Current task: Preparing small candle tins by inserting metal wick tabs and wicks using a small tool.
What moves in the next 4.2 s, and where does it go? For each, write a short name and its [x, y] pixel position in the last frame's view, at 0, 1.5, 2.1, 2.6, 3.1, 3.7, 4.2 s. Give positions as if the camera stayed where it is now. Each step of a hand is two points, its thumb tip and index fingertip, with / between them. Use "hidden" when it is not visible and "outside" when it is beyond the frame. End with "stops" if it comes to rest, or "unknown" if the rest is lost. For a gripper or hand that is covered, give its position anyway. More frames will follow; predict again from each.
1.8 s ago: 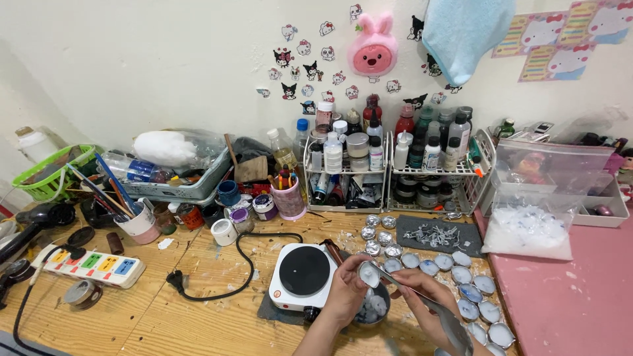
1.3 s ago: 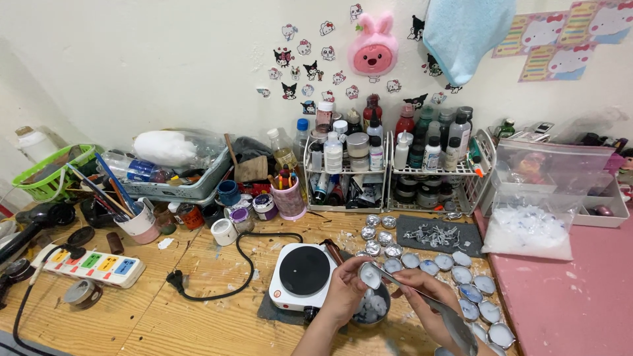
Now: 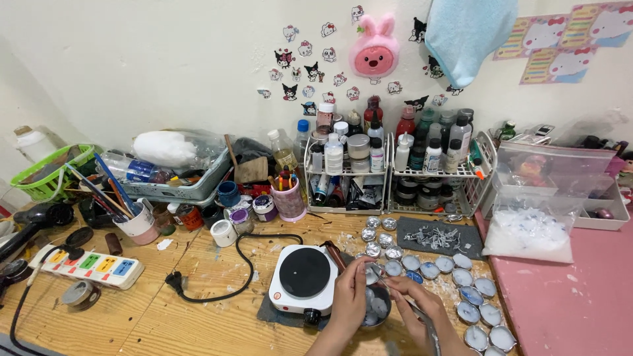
metal spoon: [416, 311] [414, 302] [421, 296] [424, 293] [419, 296] [420, 293] [420, 290]
left hand: [364, 267]/[371, 262] [360, 264]/[367, 265] [363, 263]/[375, 268] [359, 262]/[375, 266] [356, 262]/[377, 275] stops
right hand: [396, 295]/[390, 284] [400, 292]/[393, 287] [406, 289]/[398, 285] [410, 287]/[402, 285] [408, 285]/[401, 286] stops

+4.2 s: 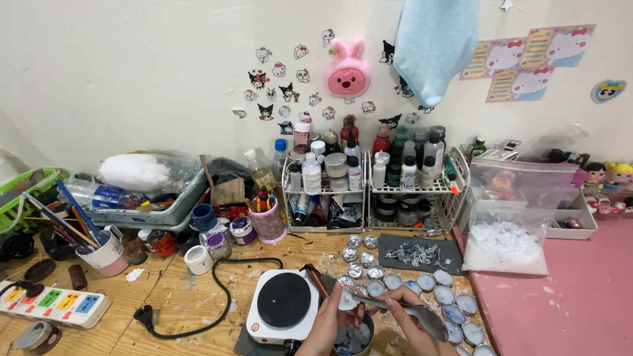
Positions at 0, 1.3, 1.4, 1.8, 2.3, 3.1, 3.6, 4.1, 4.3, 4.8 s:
metal spoon: [404, 310] [388, 326] [390, 326] [391, 326] [404, 315] [402, 317] [399, 316] [394, 323] stops
left hand: [335, 282]/[361, 297] [338, 283]/[361, 287] [339, 283]/[361, 286] [340, 284]/[362, 286] [342, 287]/[358, 287] [340, 292]/[355, 296] [341, 286]/[358, 285] stops
right hand: [391, 300]/[382, 303] [378, 320]/[374, 310] [380, 320]/[375, 309] [382, 320]/[376, 309] [389, 304]/[382, 299] [387, 308]/[380, 306] [388, 307]/[382, 303] [383, 317]/[376, 302] stops

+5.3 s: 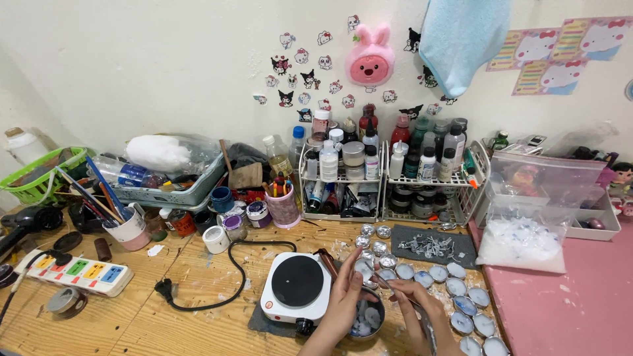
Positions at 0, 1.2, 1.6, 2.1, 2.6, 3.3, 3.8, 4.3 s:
metal spoon: [412, 308] [415, 308] [403, 312] [389, 317] [403, 312] [404, 311] [414, 302] [428, 305]
left hand: [356, 270]/[358, 250] [359, 281]/[361, 262] [351, 270]/[364, 258] [356, 274]/[361, 264] [352, 273]/[362, 263] [351, 273]/[364, 270] [352, 267]/[369, 263] [364, 279]/[369, 261]
right hand: [399, 296]/[391, 286] [401, 296]/[394, 293] [395, 301]/[390, 291] [383, 314]/[378, 299] [394, 304]/[388, 293] [391, 298]/[386, 293] [404, 290]/[394, 289] [416, 294]/[409, 293]

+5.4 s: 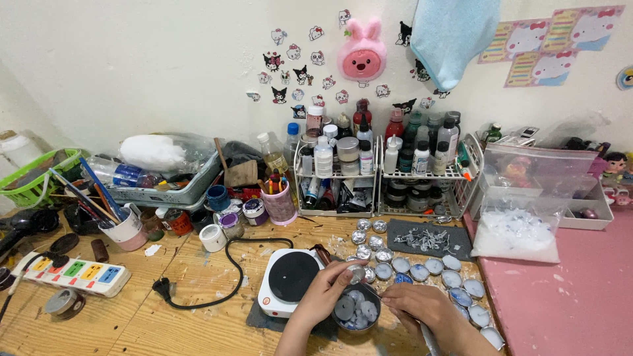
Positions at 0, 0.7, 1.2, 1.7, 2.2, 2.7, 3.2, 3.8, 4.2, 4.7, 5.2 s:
metal spoon: [410, 315] [405, 315] [410, 311] [400, 311] [405, 306] [402, 298] [407, 291] [403, 299] [398, 307] [410, 291] [403, 302]
right hand: [398, 315]/[389, 300] [396, 323]/[382, 302] [398, 305]/[391, 294] [386, 303]/[385, 288] [390, 296]/[385, 281] [386, 286]/[380, 282] [391, 281]/[382, 279] [386, 289]/[378, 275] [377, 294]/[369, 277] [388, 280]/[376, 279] [382, 290]/[375, 281]

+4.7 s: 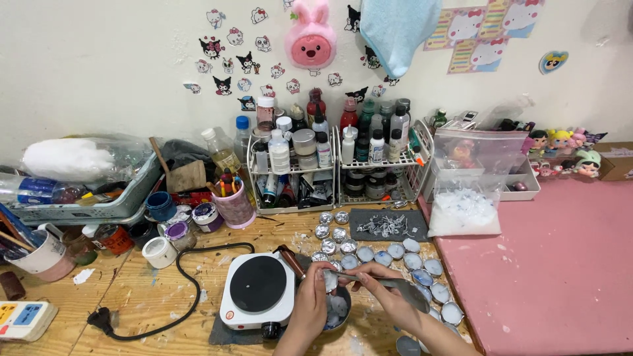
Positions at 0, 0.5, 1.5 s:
metal spoon: [383, 283] [377, 295] [372, 307]
right hand: [361, 276]/[348, 275] [355, 287]/[347, 278] [354, 297]/[354, 290]

